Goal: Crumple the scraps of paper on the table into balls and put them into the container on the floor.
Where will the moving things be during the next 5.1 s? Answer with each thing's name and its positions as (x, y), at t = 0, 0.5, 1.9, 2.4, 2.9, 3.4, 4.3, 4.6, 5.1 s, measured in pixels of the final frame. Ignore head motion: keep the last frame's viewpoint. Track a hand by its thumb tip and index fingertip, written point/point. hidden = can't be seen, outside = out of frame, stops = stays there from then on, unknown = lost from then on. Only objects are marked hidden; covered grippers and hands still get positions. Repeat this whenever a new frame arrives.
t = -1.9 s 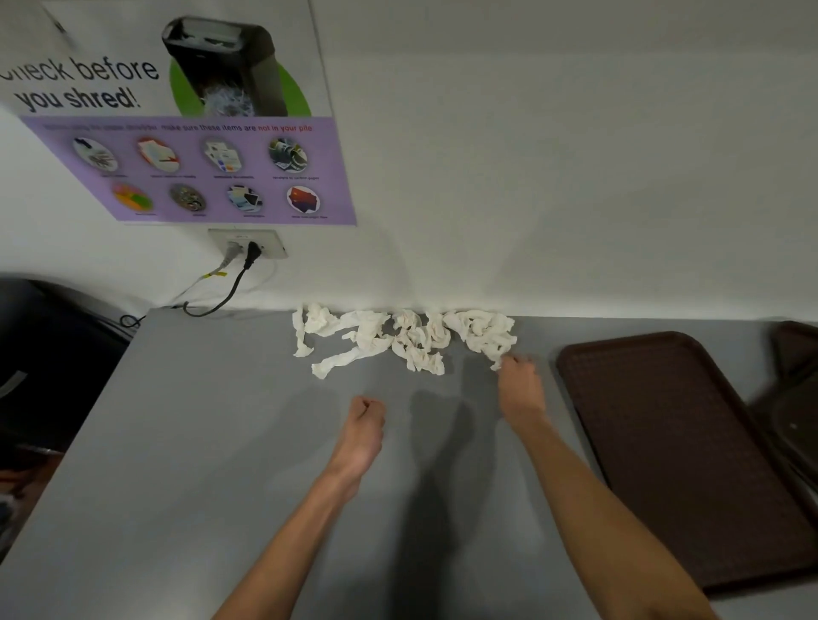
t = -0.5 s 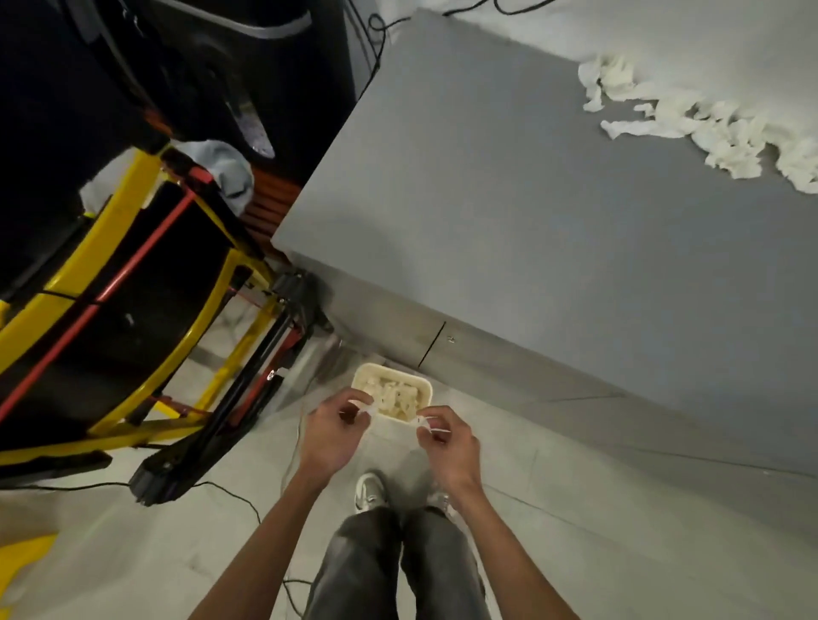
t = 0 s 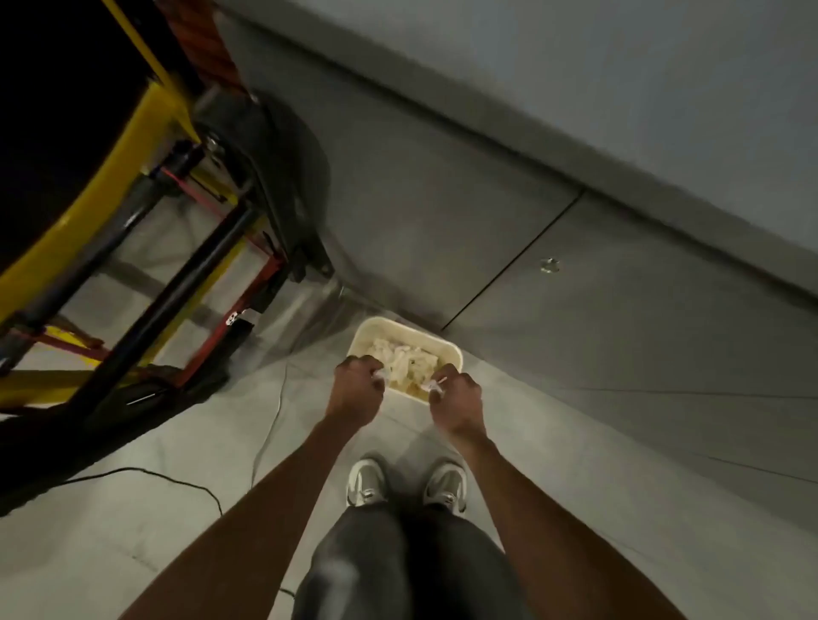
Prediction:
left hand: (378, 383)/(379, 376) (387, 383)/(384, 357) outside outside outside unknown
right hand: (438, 391)/(433, 382) (435, 389)/(432, 367) outside outside outside unknown

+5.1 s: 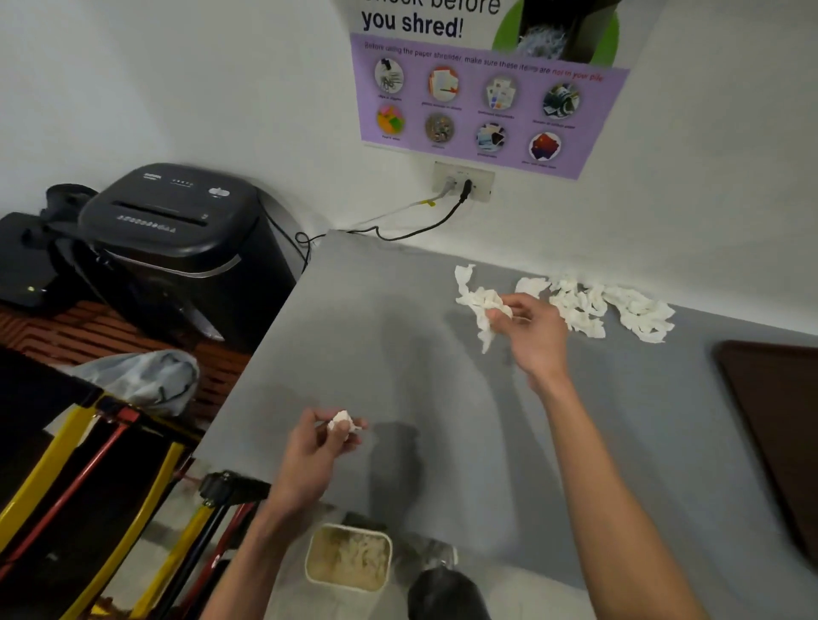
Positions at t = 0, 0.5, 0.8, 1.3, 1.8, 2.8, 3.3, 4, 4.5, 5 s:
long white paper strip: (341, 422) outside outside (307, 598) hidden hidden hidden hidden hidden hidden
large crumpled white paper scrap: (483, 308) (374, 519) (341, 598) (367, 568) (363, 548) hidden hidden hidden hidden hidden
thin white paper strip: (463, 279) (463, 279) (463, 279) (463, 279) (463, 279) (463, 279) (463, 279) (461, 286) (457, 328) (418, 374)
wide white paper scrap: (530, 286) (530, 286) (530, 286) (530, 286) (530, 286) (530, 286) (530, 286) (530, 286) (521, 297) (488, 362)
left hand: (343, 424)/(345, 424) (243, 596)/(248, 577) outside (320, 591)/(313, 591) (359, 576)/(355, 564) outside/(245, 602) (364, 455)/(375, 439) (463, 305)/(459, 280) (458, 327)/(464, 324) (417, 376)/(420, 373)
right hand: (487, 312)/(492, 304) (375, 546)/(377, 532) outside/(335, 613) (368, 582)/(359, 572) (360, 564)/(361, 544) outside/(334, 606) (476, 469)/(473, 448) (543, 355)/(537, 342) (537, 305)/(526, 284) (496, 370)/(484, 364)

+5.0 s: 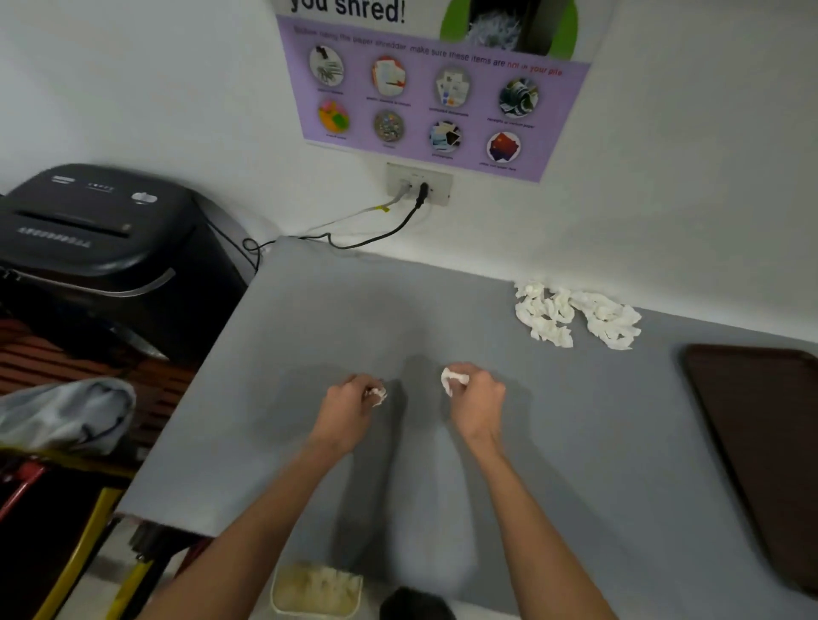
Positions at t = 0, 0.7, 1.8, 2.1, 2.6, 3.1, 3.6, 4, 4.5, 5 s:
thin white paper strip: (378, 394) outside (295, 582) hidden hidden hidden hidden hidden hidden hidden
wide white paper scrap: (452, 380) outside (311, 576) hidden hidden hidden hidden hidden hidden hidden
small white paper scrap: hidden hidden hidden hidden hidden hidden hidden hidden (537, 354) (549, 423)
curved white paper scrap: (546, 330) (546, 330) (546, 330) (546, 330) (546, 330) (546, 330) (546, 330) (546, 330) (537, 328) (535, 369)
left hand: (375, 399)/(379, 396) outside (289, 603)/(292, 593) (282, 615)/(284, 595) outside outside (445, 495)/(449, 475) (481, 453)/(475, 424) (481, 439)/(465, 398) (483, 443)/(474, 404)
right hand: (459, 389)/(446, 385) outside (305, 582)/(311, 578) (312, 598)/(313, 587) outside outside (571, 527)/(571, 503) (567, 388)/(565, 364) (552, 377)/(542, 356) (554, 429)/(550, 425)

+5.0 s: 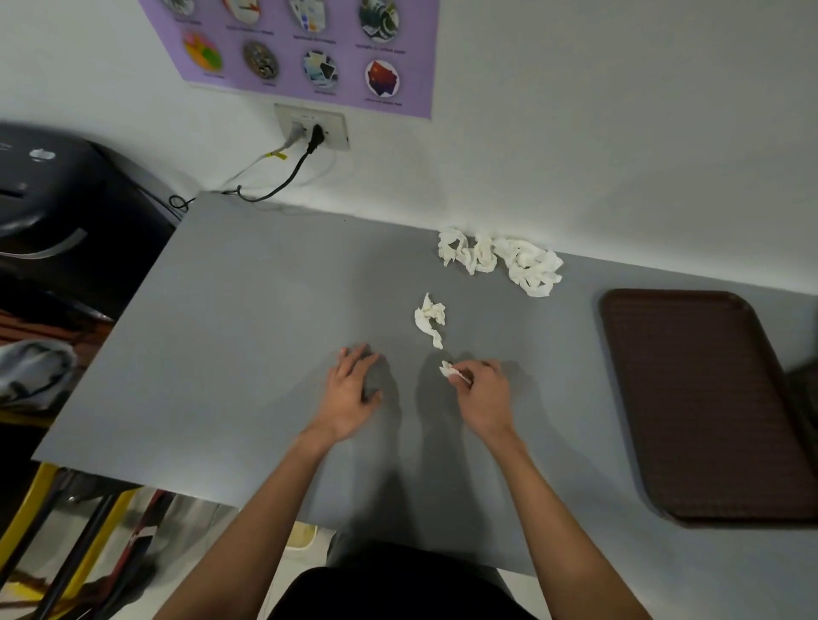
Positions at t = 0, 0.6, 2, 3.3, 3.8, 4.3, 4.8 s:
small white paper scrap: (451, 371) (413, 373) outside hidden hidden hidden hidden
curved white paper scrap: (429, 318) (429, 318) outside (280, 518) hidden hidden hidden
left hand: (381, 391)/(377, 355) (416, 381)/(426, 363) outside (249, 533)/(247, 515) (131, 602)/(133, 562) (135, 563)/(142, 521) (375, 381)/(379, 358)
right hand: (455, 376)/(452, 373) (425, 370)/(427, 368) outside/(200, 615) (275, 522)/(288, 510) (187, 598)/(200, 569) (244, 575)/(261, 543) (483, 392)/(491, 375)

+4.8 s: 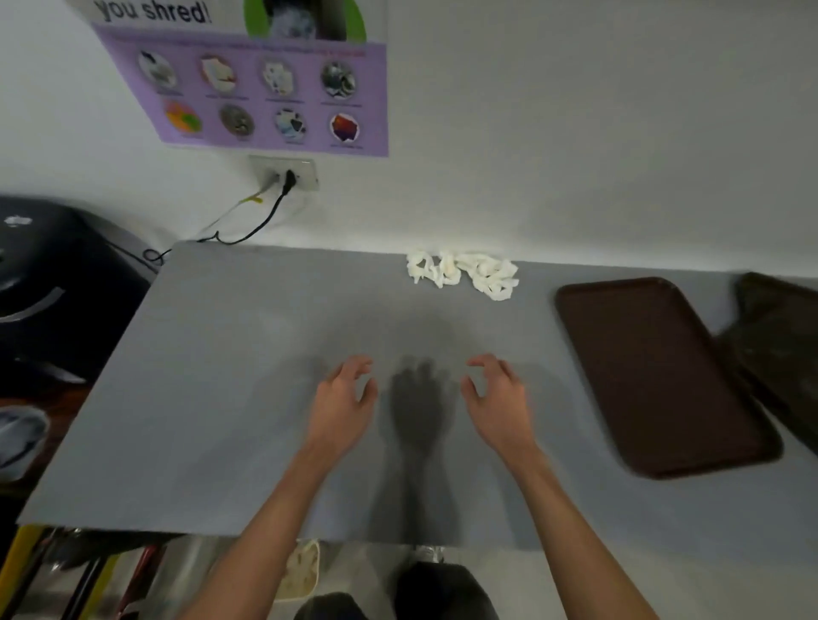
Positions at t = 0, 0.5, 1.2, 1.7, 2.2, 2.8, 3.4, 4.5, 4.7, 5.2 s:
crumpled white paper scrap: (501, 281) (508, 265) (471, 289) (424, 327) (398, 356) (292, 478) outside hidden hidden hidden
crumpled white paper scrap: hidden hidden (473, 332) (468, 337) (449, 378) (371, 465) outside hidden hidden hidden
left hand: (368, 385)/(370, 364) (406, 338)/(413, 325) (456, 304)/(464, 297) (414, 339)/(426, 338) (391, 366)/(400, 362) (301, 472)/(302, 473) outside (252, 587)/(255, 571) (238, 598)/(240, 581) outside
right hand: (466, 381)/(471, 366) (495, 296)/(494, 274) (472, 321)/(477, 315) (481, 331)/(473, 320) (459, 414)/(450, 393) (374, 477)/(372, 469) outside (293, 572)/(289, 558) (282, 587)/(280, 568) outside

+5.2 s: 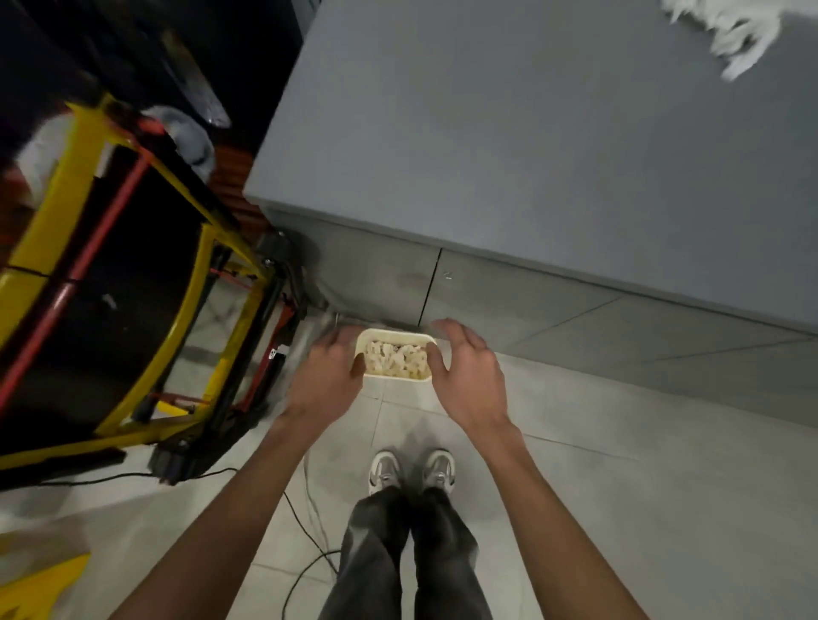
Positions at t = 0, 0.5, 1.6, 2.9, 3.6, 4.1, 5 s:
twisted white paper strip: (746, 59) (746, 59) (724, 83) (742, 39) (595, 119) (381, 319) (373, 362)
small crumpled white paper scrap: (726, 43) (726, 43) (734, 42) outside (647, 163) (488, 336) (409, 362)
left hand: (361, 359)/(362, 330) (457, 254)/(459, 220) (694, 80)/(714, 65) (779, 36)/(767, 31) (623, 117)/(609, 120) (373, 325)/(380, 315) (366, 364)/(369, 362)
right hand: (432, 345)/(435, 323) (635, 272)/(639, 249) (738, 119)/(726, 108) (813, 30)/outside (647, 161)/(651, 158) (491, 347)/(497, 338) (415, 366)/(405, 366)

